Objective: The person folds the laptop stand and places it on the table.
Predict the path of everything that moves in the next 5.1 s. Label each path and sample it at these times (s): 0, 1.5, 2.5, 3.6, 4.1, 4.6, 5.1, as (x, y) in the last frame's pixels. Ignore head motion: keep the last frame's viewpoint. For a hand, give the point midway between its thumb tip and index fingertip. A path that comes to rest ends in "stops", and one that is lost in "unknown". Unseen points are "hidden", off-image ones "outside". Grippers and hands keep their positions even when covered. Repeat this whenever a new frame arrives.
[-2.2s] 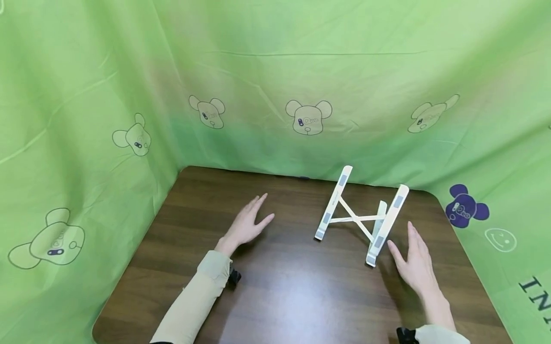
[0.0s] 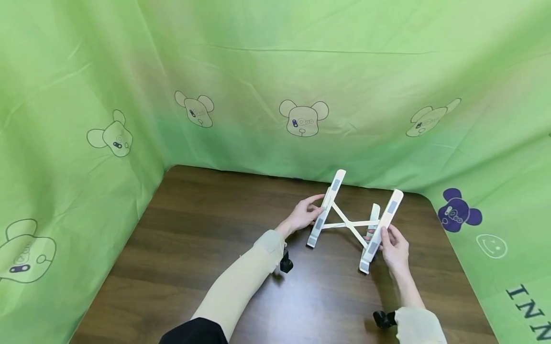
white folding laptop stand: (352, 224) (333, 227) (321, 226) stops
left hand: (339, 202) (322, 213) (310, 211) stops
right hand: (394, 225) (374, 222) (367, 224) (363, 224) stops

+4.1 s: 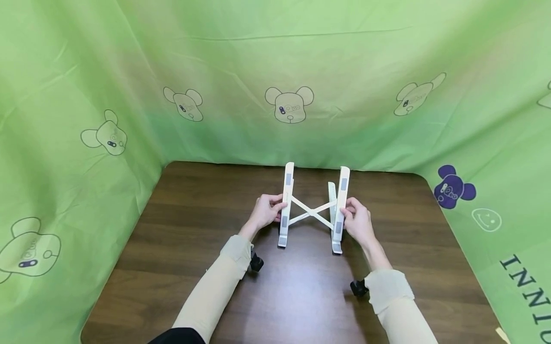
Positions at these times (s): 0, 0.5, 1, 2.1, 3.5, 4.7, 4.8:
white folding laptop stand: (313, 211) (313, 211) (313, 211) (309, 207) (307, 205) (302, 204) (301, 204)
right hand: (356, 208) (356, 208) (355, 208) (350, 207) (344, 206) (331, 204) (331, 204)

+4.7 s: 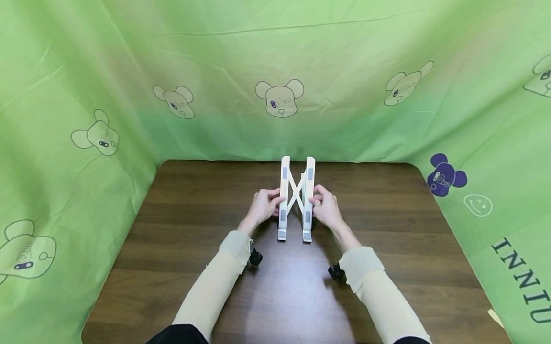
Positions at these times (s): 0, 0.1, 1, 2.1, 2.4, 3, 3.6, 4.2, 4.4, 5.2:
left hand: (298, 193) (298, 193) (299, 193) (299, 192) (299, 192) (296, 207) (295, 215) (295, 215) (294, 214) (290, 211)
right hand: (325, 197) (325, 197) (319, 197) (309, 196) (309, 197) (314, 183) (313, 167) stops

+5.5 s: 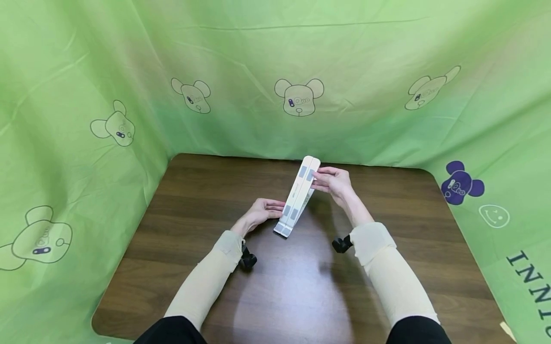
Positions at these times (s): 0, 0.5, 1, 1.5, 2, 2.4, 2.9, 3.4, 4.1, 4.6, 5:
left hand: (298, 209) (294, 206) (292, 203) (291, 200) (290, 199) (287, 199) (276, 207) (277, 211) (273, 204) (273, 199) (274, 196)
right hand: (329, 172) (329, 175) (329, 176) (329, 179) (329, 178) (336, 169) (337, 166) (337, 165) (340, 174) stops

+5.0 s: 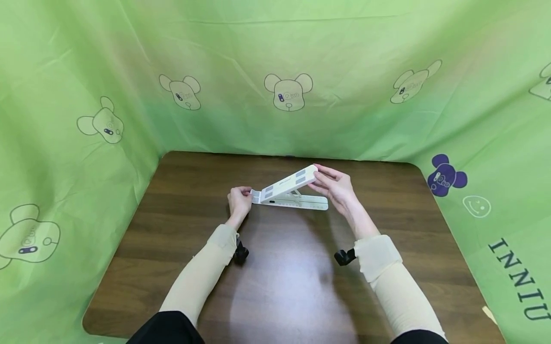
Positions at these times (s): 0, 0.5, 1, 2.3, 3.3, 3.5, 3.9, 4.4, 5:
left hand: (266, 191) (267, 188) (267, 187) (269, 185) (272, 183) (273, 183) (277, 194) (281, 194) (281, 193)
right hand: (330, 170) (329, 172) (329, 174) (326, 182) (325, 184) (327, 184) (330, 195) (324, 211) (322, 216)

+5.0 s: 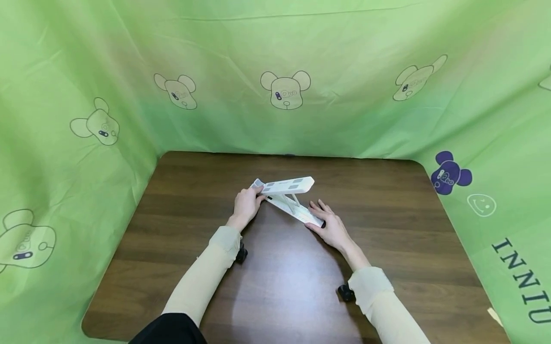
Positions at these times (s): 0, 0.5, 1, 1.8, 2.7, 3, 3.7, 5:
left hand: (280, 192) (280, 192) (282, 190) (284, 187) (286, 183) (286, 183) (289, 204) (297, 206)
right hand: (322, 216) (320, 217) (318, 220) (314, 224) (309, 228) (309, 229) (311, 224) (307, 225)

